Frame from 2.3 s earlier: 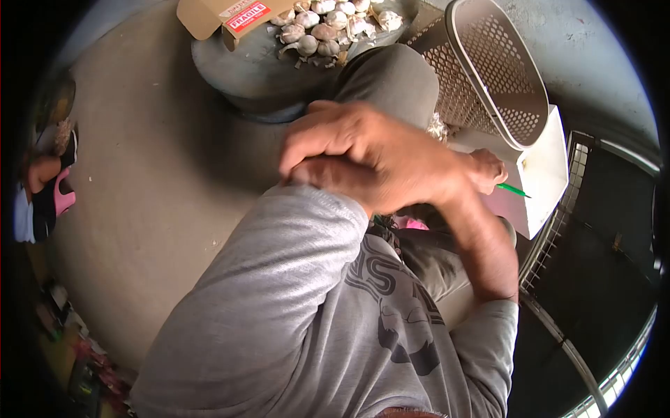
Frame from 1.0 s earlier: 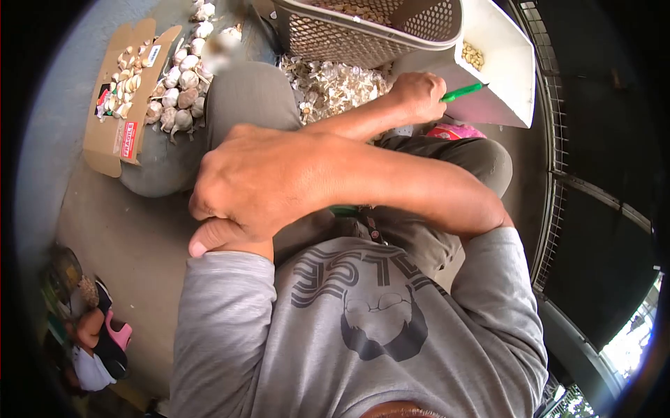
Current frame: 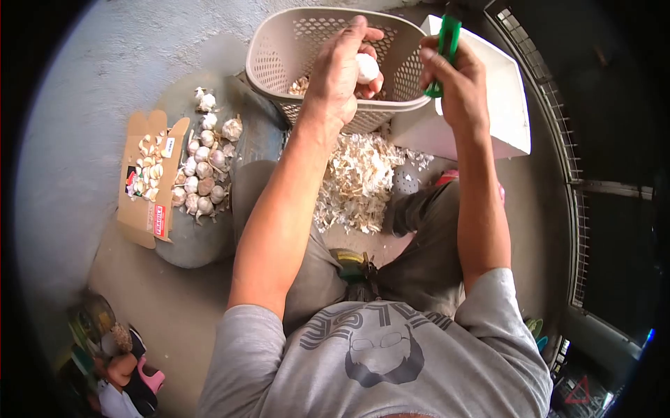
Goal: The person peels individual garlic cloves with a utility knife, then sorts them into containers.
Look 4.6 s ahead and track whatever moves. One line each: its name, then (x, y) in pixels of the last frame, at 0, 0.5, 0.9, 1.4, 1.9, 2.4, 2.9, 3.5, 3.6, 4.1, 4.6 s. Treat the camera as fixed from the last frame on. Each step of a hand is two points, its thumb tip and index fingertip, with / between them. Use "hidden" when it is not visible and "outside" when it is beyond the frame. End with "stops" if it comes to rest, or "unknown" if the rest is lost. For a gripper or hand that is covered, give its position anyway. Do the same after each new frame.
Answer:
green utility knife: (446, 50) (398, 53) (387, 64) (357, 86) (394, 69) (379, 76) (349, 97) (421, 74) (419, 72) (393, 70) (371, 76)
white garlic bulb: (364, 69) (379, 68) (367, 72) (369, 73) (370, 74) (358, 76) (375, 79) (396, 85) (396, 83) (383, 84) (353, 82)
left hand: (359, 20)/(379, 39) (381, 51)/(379, 59) (368, 51)/(372, 62) (350, 75)/(354, 72) (357, 56)/(368, 66) (352, 67)/(361, 76) (338, 86)/(346, 85) (352, 75)/(360, 86) (344, 62)/(352, 71) (378, 73)/(386, 85) (347, 70)/(357, 74)
right hand: (423, 50)/(421, 42) (369, 69)/(381, 63) (361, 79)/(380, 74) (344, 102)/(369, 92) (366, 83)/(376, 74) (355, 89)/(366, 85) (341, 110)/(360, 103) (410, 69)/(398, 71) (407, 67)/(398, 72) (376, 80)/(386, 86) (357, 87)/(370, 90)

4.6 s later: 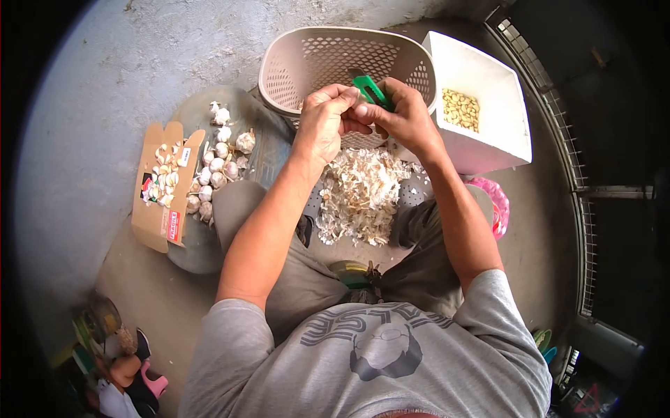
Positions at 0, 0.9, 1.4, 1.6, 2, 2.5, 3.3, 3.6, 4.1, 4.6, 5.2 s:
green utility knife: (372, 93) (382, 87) (387, 87) (391, 90) (385, 91) (384, 92) (371, 98) (390, 93) (374, 98) (409, 90) (391, 93)
white garlic bulb: (356, 99) (363, 95) (369, 91) (373, 90) (370, 90) (367, 96) (354, 102) (373, 102) (356, 99) (378, 99) (372, 93)
left hand: (351, 88)/(360, 92) (354, 87)/(371, 92) (358, 84)/(374, 88) (366, 87)/(374, 85) (369, 89)/(373, 83) (360, 86)/(365, 86) (327, 74)/(344, 85) (333, 74)/(344, 89) (353, 71)/(342, 93) (364, 95)/(352, 103) (367, 90)/(369, 91)
right hand: (359, 104)/(372, 106) (369, 87)/(371, 87) (372, 87)/(370, 90) (381, 80)/(375, 87) (380, 79)/(372, 86) (369, 81)/(366, 91) (360, 98)/(356, 98) (377, 91)/(370, 90) (354, 102)/(357, 101) (383, 91)/(381, 89) (384, 75)/(369, 82)

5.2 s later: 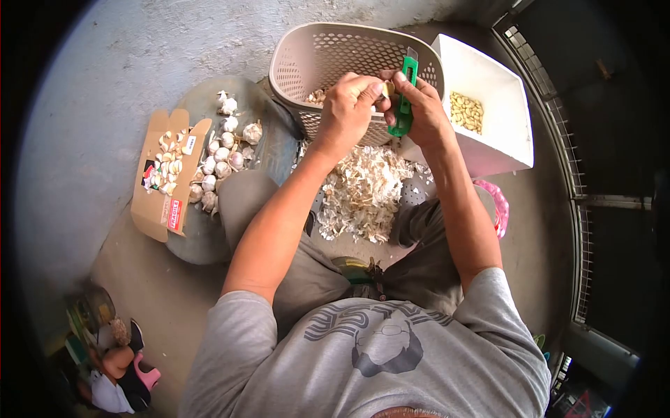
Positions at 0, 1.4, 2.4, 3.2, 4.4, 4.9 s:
green utility knife: (405, 91) (405, 97) (408, 99) (396, 99) (410, 85) (449, 119)
white garlic bulb: (386, 90) (385, 92) (381, 103) hidden hidden hidden
left hand: (383, 86)/(384, 88) (368, 86)/(364, 90) (373, 90)/(381, 97) (361, 87)/(360, 91) (394, 148)/(389, 132) (379, 167)/(371, 155)
right hand: (399, 73)/(384, 79) (382, 93)/(384, 83) (382, 101)/(381, 97) (370, 100)/(367, 86) (407, 101)/(410, 90) (442, 108)/(447, 108)

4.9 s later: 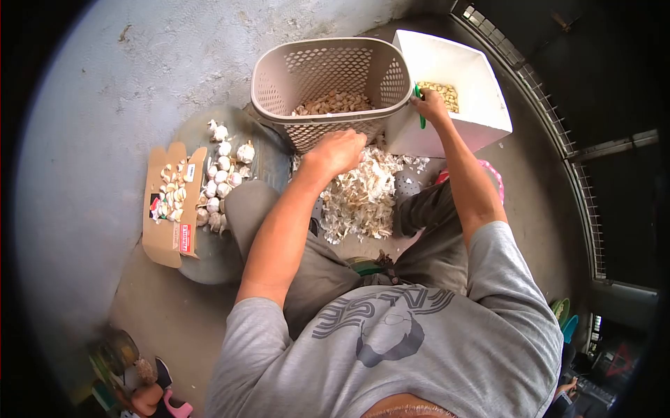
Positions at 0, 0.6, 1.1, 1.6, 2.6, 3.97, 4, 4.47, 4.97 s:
green utility knife: (421, 104) (417, 105) (401, 116) hidden hidden hidden hidden hidden hidden
left hand: (362, 157)/(353, 149) (361, 159)/(351, 152) (361, 102)/(363, 111) (371, 104)/(387, 91) outside outside outside outside outside
right hand: (412, 97)/(417, 96) (409, 98)/(418, 92) (418, 87)/(416, 92) (371, 111)/(358, 84) (406, 404)/(376, 391) (289, 371)/(272, 358) (281, 370)/(265, 357) (207, 354)/(198, 349) (231, 308)/(231, 305)

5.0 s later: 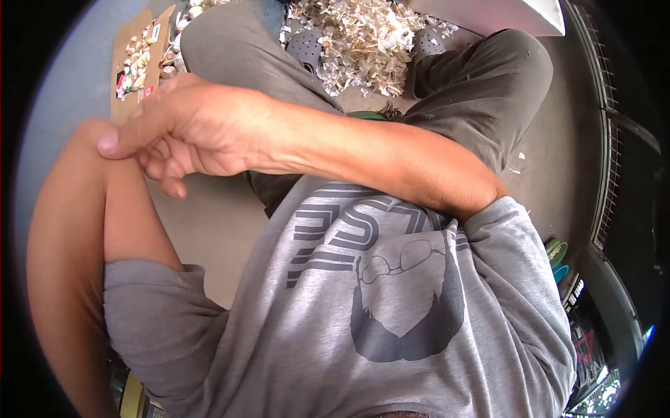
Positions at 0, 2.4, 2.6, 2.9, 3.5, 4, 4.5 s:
green utility knife: hidden hidden (405, 9) (393, 2) outside (399, 25) (405, 21)
pink mesh garlic sack: (520, 50) (520, 50) (520, 50) (520, 50) (511, 97) (499, 89) (505, 85)

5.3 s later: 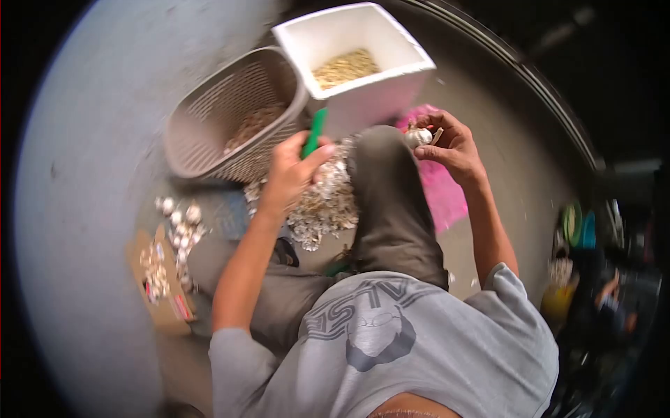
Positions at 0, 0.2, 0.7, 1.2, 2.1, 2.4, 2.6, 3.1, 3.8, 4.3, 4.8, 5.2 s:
green utility knife: (314, 133) (253, 130) (200, 129) (220, 129) (231, 129) (272, 71) (234, 120) (233, 114) (243, 103) (242, 113) (235, 118) (244, 118)
garlic bulb with stem: (420, 137) (278, 127) (217, 128) (237, 137) (246, 138) (236, 128) (227, 130) (210, 133) (215, 131) (215, 132) (220, 136) (223, 134)
left hand: (331, 146)/(327, 147) (269, 126)/(277, 130) (222, 128)/(224, 130) (239, 141)/(238, 125) (251, 141)/(243, 131) (224, 130)/(234, 120) (213, 130)/(228, 119) (194, 132)/(217, 125) (206, 130)/(220, 121) (206, 132)/(218, 123) (206, 130)/(225, 122) (234, 130)/(226, 116)
right hand: (414, 155)/(417, 128) (289, 143)/(277, 120) (233, 121)/(231, 116) (237, 123)/(231, 117) (218, 114)/(225, 120) (258, 62)/(251, 67) (222, 133)/(230, 122) (217, 126)/(230, 122) (231, 115)/(241, 113) (237, 133)/(245, 128) (219, 131)/(226, 130) (222, 119)/(234, 126)

